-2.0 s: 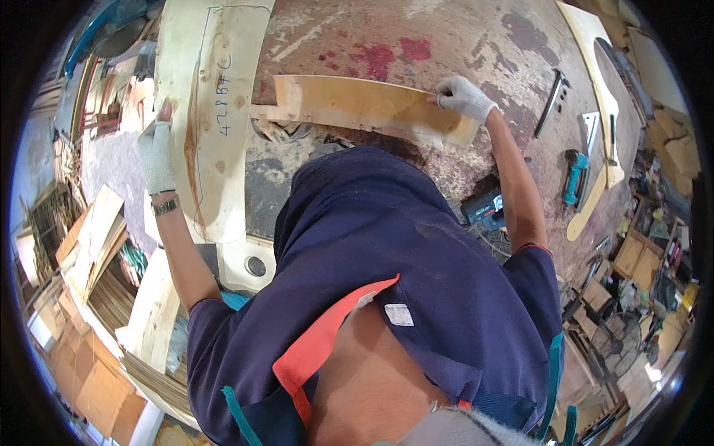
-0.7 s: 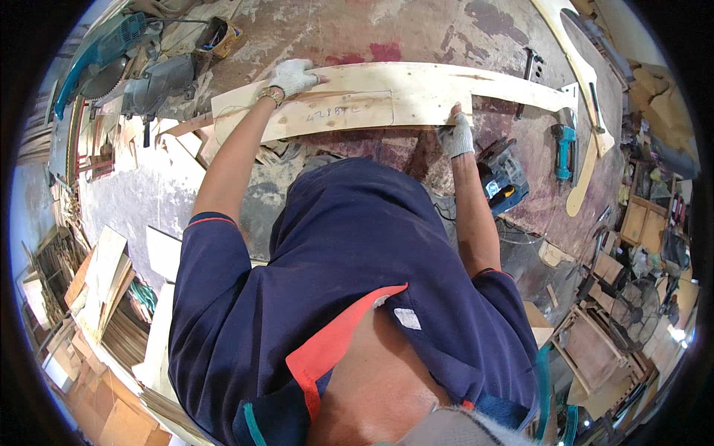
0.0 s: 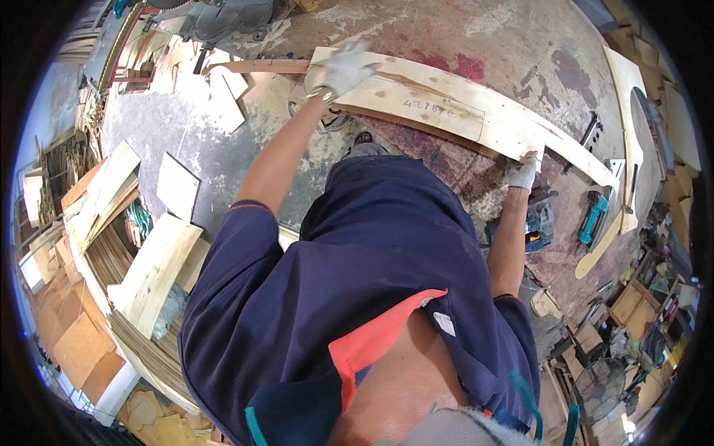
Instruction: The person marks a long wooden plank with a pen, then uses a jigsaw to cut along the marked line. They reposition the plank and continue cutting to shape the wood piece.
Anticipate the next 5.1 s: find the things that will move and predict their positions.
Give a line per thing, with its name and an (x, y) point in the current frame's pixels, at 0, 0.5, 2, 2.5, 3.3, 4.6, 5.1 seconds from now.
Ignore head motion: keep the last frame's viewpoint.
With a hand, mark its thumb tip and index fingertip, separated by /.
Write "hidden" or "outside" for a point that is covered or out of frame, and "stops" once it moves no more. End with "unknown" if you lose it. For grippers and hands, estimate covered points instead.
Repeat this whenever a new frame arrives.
pale plywood plank with pen markings: (452, 106) (432, 100) (421, 93) (426, 94) (428, 96) (479, 76) (476, 81)
taped curved wooden template with thin tail: (273, 67) (273, 67) (282, 105) (295, 109) (329, 110) (432, 107) (423, 100)
left hand: (370, 69)/(353, 43) (315, 116)/(294, 86) (289, 130)/(278, 115) (289, 132)/(278, 115) (334, 131)/(346, 98) (310, 117)/(320, 117) (293, 128)/(271, 119)
right hand: (526, 140)/(516, 131) (502, 144)/(490, 145) (472, 112)/(466, 116) (471, 112)/(467, 115) (473, 113)/(467, 115) (460, 99)/(467, 94) (447, 108)/(455, 98)

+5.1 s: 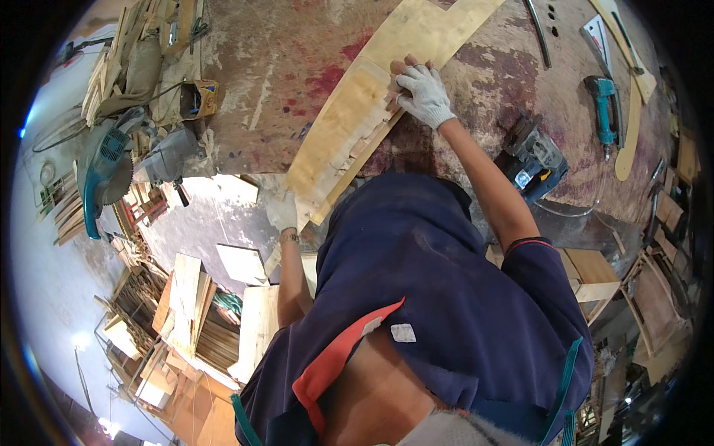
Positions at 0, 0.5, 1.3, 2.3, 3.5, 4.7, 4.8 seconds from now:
pale plywood plank with pen markings: (407, 42) (407, 51) (404, 59) (407, 65) (415, 44) (395, 43) (393, 40)
left hand: (288, 190)/(269, 192) (289, 203)/(285, 208) (285, 206)/(287, 209) (277, 206)/(282, 211) (293, 199)/(286, 202) stops
right hand: (394, 95)/(395, 79) (394, 100)/(394, 90) (392, 100)/(392, 89) (392, 101)/(393, 93) (411, 92)/(404, 77) (416, 84)/(412, 70) (417, 84)/(413, 69)

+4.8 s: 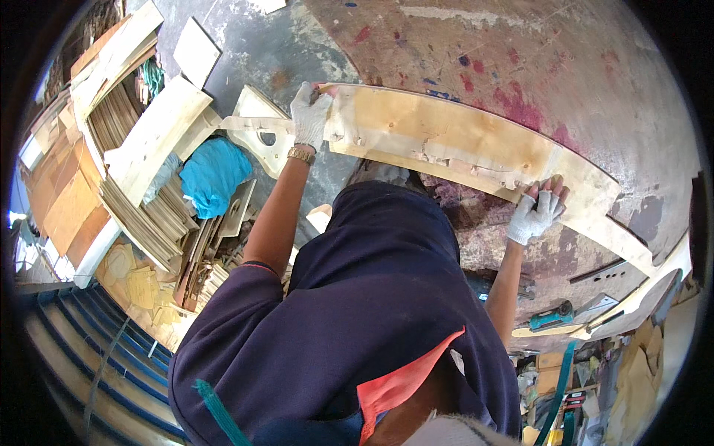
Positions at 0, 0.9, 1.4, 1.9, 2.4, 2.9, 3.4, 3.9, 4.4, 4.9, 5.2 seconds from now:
pale plywood plank with pen markings: (580, 184) (578, 185) (579, 183) (576, 183) (578, 180) (580, 185) (578, 176) (571, 172) stops
taped curved wooden template with thin tail: (441, 132) (449, 130) (449, 124) (442, 131) (440, 134) (443, 136) (477, 132) (498, 142) (498, 144) (496, 146) (497, 150)
left hand: (331, 92)/(328, 87) (339, 88)/(326, 98) (334, 77)/(326, 77) (328, 87)/(327, 83) (335, 94)/(334, 90) (327, 93)/(326, 89) (480, 114)/(483, 90) (513, 129)/(517, 109) (504, 122)/(512, 108) (509, 126)/(514, 109) (510, 127)/(515, 110)
right hand: (534, 186)/(547, 177) (535, 182)/(546, 174) (529, 176)/(541, 167) (528, 183)/(539, 175) (537, 191)/(546, 183) (530, 188)/(545, 176) (525, 174)/(540, 164) (520, 172)/(531, 174) (524, 173)/(528, 178) (522, 173)/(529, 176) (523, 176)/(536, 178)

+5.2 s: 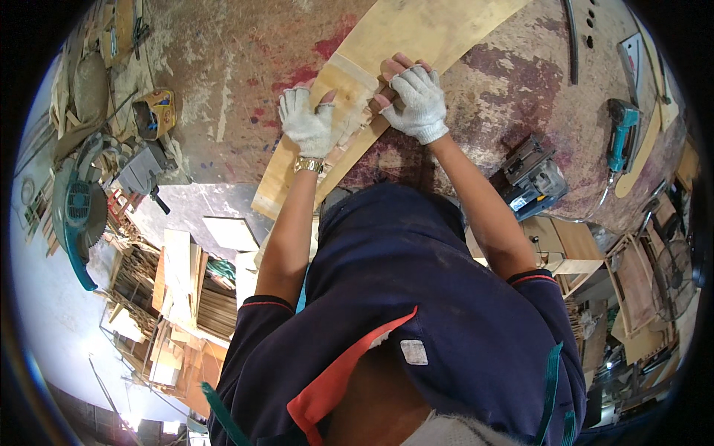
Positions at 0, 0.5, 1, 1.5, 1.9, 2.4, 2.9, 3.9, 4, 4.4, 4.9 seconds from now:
pale plywood plank with pen markings: (396, 36) (394, 33) (394, 32) (398, 26) (406, 30) (400, 36) (322, 84) (393, 28) (393, 24) (389, 25) (403, 14)
taped curved wooden template with thin tail: (340, 115) (339, 114) (326, 129) (329, 138) (306, 144) (361, 115) (321, 152) (317, 140) (315, 140) (311, 140) (312, 128)
left hand: (330, 91)/(313, 83) (330, 92)/(312, 83) (336, 89)/(313, 84) (338, 89)/(315, 84) (351, 73)/(324, 66) (296, 161)/(270, 151) (279, 193)/(273, 183) (268, 187)/(263, 182) (265, 187)/(261, 181) (265, 187)/(262, 181) (271, 185)/(269, 182)
right hand: (381, 94)/(388, 80) (379, 95)/(384, 85) (379, 95)/(383, 80) (372, 87)/(377, 73) (379, 71)/(390, 49) (401, 68)/(413, 34) (399, 68)/(412, 35) (386, 69)/(381, 42) (383, 70)/(378, 43) (377, 69)/(376, 43) (371, 74)/(373, 49)

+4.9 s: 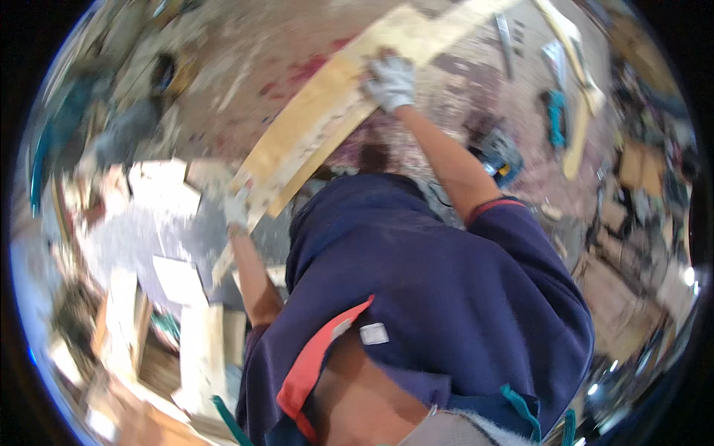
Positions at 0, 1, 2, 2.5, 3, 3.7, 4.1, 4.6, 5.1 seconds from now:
pale plywood plank with pen markings: (390, 36) (389, 51) (404, 32) (399, 42) (399, 42) (358, 48) (325, 56) (345, 27) outside
taped curved wooden template with thin tail: (303, 123) (303, 131) (300, 145) (286, 166) (287, 166) (267, 149) (264, 159) (277, 138) (293, 95)
teal nail gun: (557, 117) (556, 87) (368, 87) (297, 144) (297, 141) (549, 93) (538, 113) stops
metal claw hammer: (505, 47) (505, 47) (505, 47) (505, 47) (505, 47) (505, 47) (505, 47) (446, 2) (421, 76)
left hand: (250, 182)/(245, 185) (243, 201)/(237, 197) (247, 202)/(240, 197) (249, 194)/(239, 198) (248, 196)/(239, 199) (205, 231)/(200, 226) (226, 246)/(220, 244) (229, 235)/(223, 232) (246, 166)/(241, 172)
right hand: (362, 78)/(365, 61) (545, 94)/(548, 99) (379, 107)/(381, 76) (320, 154)/(302, 127) (326, 150)/(309, 130) (544, 106)/(556, 89) (509, 65)/(516, 54) (447, 31)/(447, 28) (412, 112)/(414, 123)

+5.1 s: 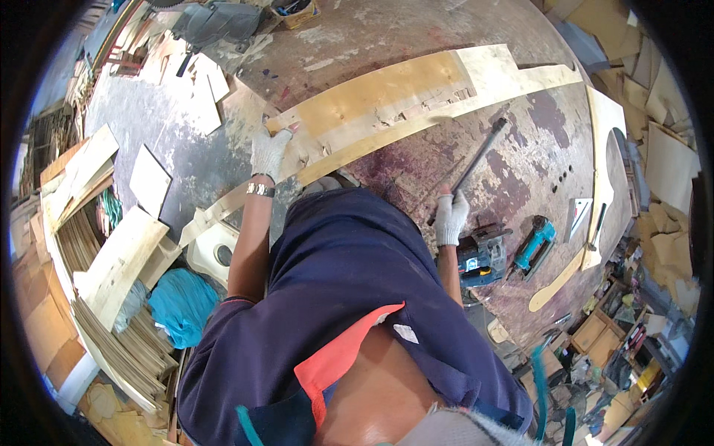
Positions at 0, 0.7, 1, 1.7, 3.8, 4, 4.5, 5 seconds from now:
pale plywood plank with pen markings: (485, 76) (474, 78) (477, 77) (486, 65) (400, 101) (402, 100) (411, 102) (411, 102)
taped curved wooden template with thin tail: (374, 103) (379, 107) (377, 104) (365, 94) (240, 140) (241, 137) (228, 140) (228, 140)
metal claw hammer: (477, 162) (371, 133) (365, 137) (460, 109) (357, 133) (359, 139) (473, 147) (522, 177)
left hand: (295, 126)/(285, 128) (301, 127)/(289, 135) (300, 127)/(288, 132) (292, 118)/(280, 114) (339, 146)/(306, 109) (339, 144)/(307, 106) (284, 128)/(267, 108) (283, 160)/(267, 149)
right hand: (449, 183)/(443, 192) (393, 170)/(403, 163) (388, 173)/(398, 167) (455, 146)/(455, 150) (374, 155)/(378, 152) (371, 159)/(376, 156) (449, 167)/(457, 165) (514, 256)/(518, 268)

